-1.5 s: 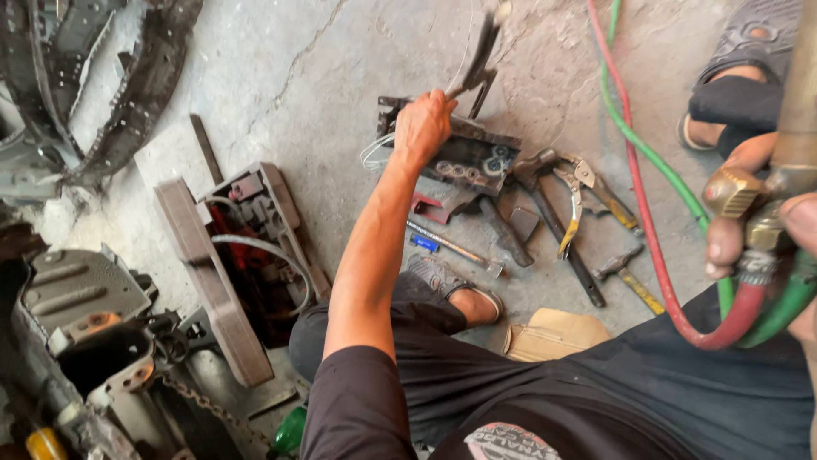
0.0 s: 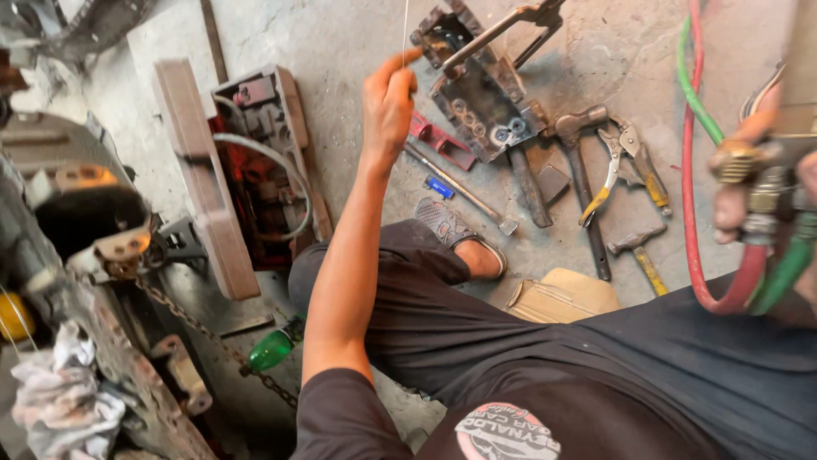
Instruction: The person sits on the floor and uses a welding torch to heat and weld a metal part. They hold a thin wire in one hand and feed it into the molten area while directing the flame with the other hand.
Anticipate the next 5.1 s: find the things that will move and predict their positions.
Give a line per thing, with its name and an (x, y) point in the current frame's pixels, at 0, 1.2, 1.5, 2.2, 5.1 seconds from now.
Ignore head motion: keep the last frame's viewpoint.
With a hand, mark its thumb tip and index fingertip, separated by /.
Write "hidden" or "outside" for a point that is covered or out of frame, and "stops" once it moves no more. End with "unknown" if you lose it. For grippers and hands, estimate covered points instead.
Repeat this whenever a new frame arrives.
brass welding torch with hoses: (794, 121) (515, 176) (524, 170) (523, 167) hidden
thin looped filler wire: (406, 45) (456, 218) (420, 211) (415, 184) hidden
left hand: (407, 72)/(419, 54) (458, 221)/(467, 206) (418, 203)/(422, 187) (402, 154)/(409, 147) (252, 248)/(264, 244)
right hand: (763, 187)/(716, 148) (560, 245)/(552, 200) (573, 245)/(562, 192) (564, 248)/(561, 200) unknown

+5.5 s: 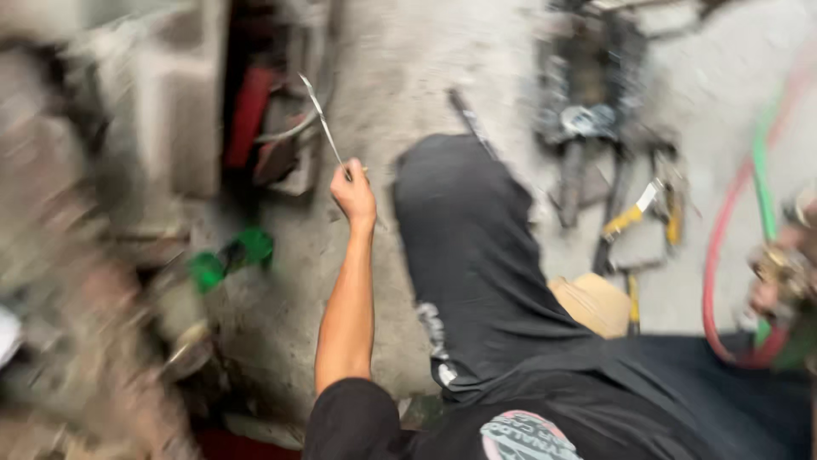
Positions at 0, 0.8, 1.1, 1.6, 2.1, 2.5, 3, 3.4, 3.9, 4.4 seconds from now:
brass welding torch with hoses: (794, 249) outside (690, 168) (639, 179) (626, 181) (624, 176) (620, 171) (619, 171) stops
thin looped filler wire: (327, 132) (434, 75) (468, 90) (553, 129) (401, 167) (390, 143) (392, 159) (381, 166) (384, 155) (383, 159)
left hand: (354, 156)/(357, 161) (443, 109)/(441, 97) (385, 31)/(389, 9) (526, 134)/(546, 119) (487, 145)/(496, 129) (485, 114)/(500, 97) (471, 116)/(493, 98) (464, 125)/(465, 119) (471, 125)/(475, 118) (470, 125)/(478, 117)
right hand: (792, 283)/(808, 242) (783, 289)/(810, 236) (698, 269)/(703, 218) (629, 246)/(637, 203) (619, 244)/(624, 201) (617, 242)/(622, 199) (616, 241)/(623, 196) (615, 243)/(621, 198) (613, 244)/(619, 198) (606, 250)/(618, 198)

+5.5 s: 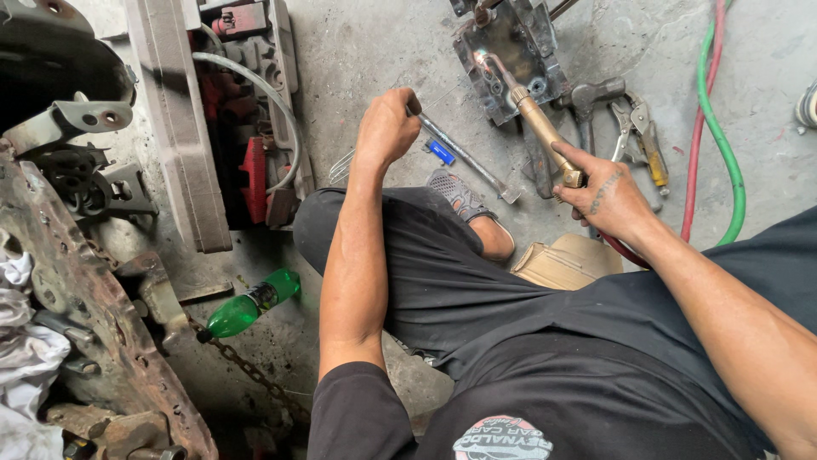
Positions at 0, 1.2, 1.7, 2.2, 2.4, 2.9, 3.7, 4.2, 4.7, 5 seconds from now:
thin looped filler wire: (341, 166) hidden hidden hidden hidden (378, 171) (450, 121) (436, 117) stops

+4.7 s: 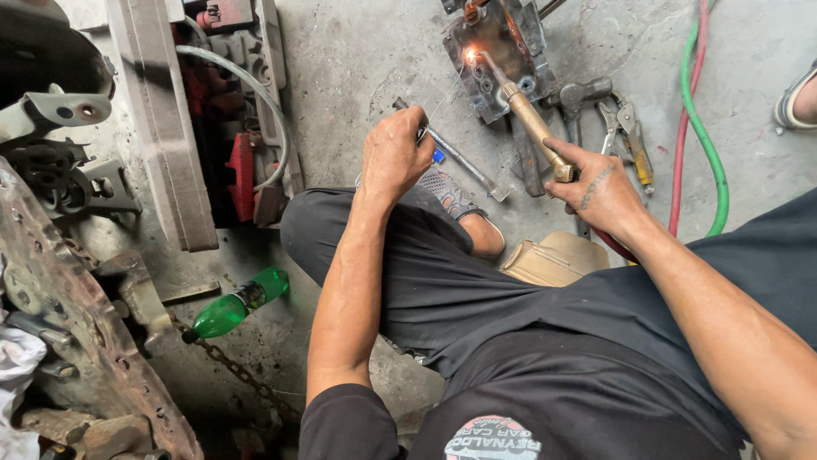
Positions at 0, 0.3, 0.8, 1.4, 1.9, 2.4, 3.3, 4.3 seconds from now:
thin looped filler wire: (431, 118) (433, 116) (435, 114) (329, 144) (348, 161) (347, 159) stops
left hand: (426, 133)/(420, 128) (427, 133)/(422, 125) (423, 134)/(425, 117) (405, 118)/(414, 109) (418, 135)/(423, 126) (419, 130)/(422, 122) stops

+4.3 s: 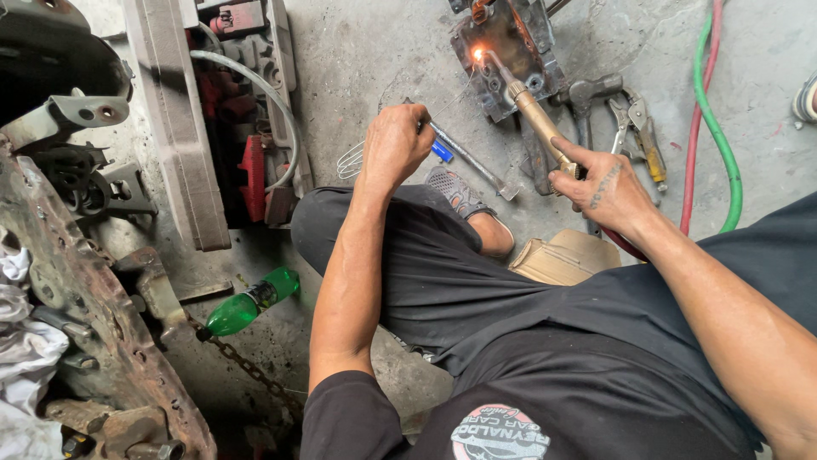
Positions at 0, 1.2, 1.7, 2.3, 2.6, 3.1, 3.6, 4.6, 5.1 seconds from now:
thin looped filler wire: (350, 161) (350, 162) (348, 164) (350, 164) (348, 162) (346, 163) (348, 163) (360, 156) (296, 137)
left hand: (425, 128)/(425, 123) (423, 128)/(422, 123) (422, 127)/(419, 122) (423, 127)/(421, 122) (423, 125)/(421, 120) (418, 127)/(417, 120) (419, 124)/(418, 120) (417, 115)/(419, 99) (368, 90)/(369, 81)
right hand: (552, 180)/(554, 140) (553, 176)/(553, 137) (551, 184)/(553, 136) (558, 186)/(554, 137) (557, 183)/(555, 134) (542, 178)/(550, 138) (549, 174)/(553, 138) (548, 160)/(555, 118) (553, 163)/(561, 122)

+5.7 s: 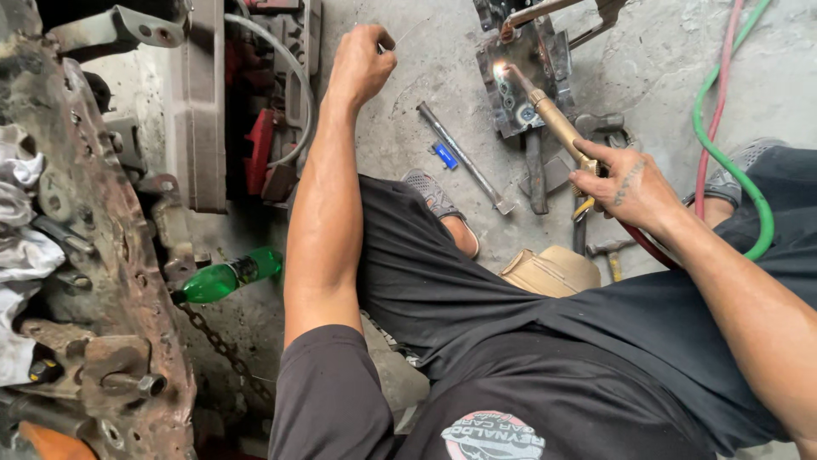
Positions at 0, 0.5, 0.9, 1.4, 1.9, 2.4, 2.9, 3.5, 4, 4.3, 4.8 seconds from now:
left hand: (383, 58)/(386, 46) (352, 51)/(353, 45) (358, 66)/(363, 59) (387, 95)/(395, 88) (387, 97)/(395, 90) (393, 99)/(401, 92) (397, 96)/(403, 91) (397, 95)/(402, 89) (398, 92)/(403, 86) (400, 90)/(403, 85) (395, 70)/(393, 67)
right hand: (573, 177)/(576, 144) (573, 177)/(578, 143) (568, 176)/(573, 141) (569, 177)/(574, 142) (569, 176)/(574, 141) (571, 175)/(577, 140) (571, 173)/(576, 139) (569, 176)/(575, 139) (569, 170)/(579, 139) (570, 161)/(581, 139) (574, 154)/(582, 134)

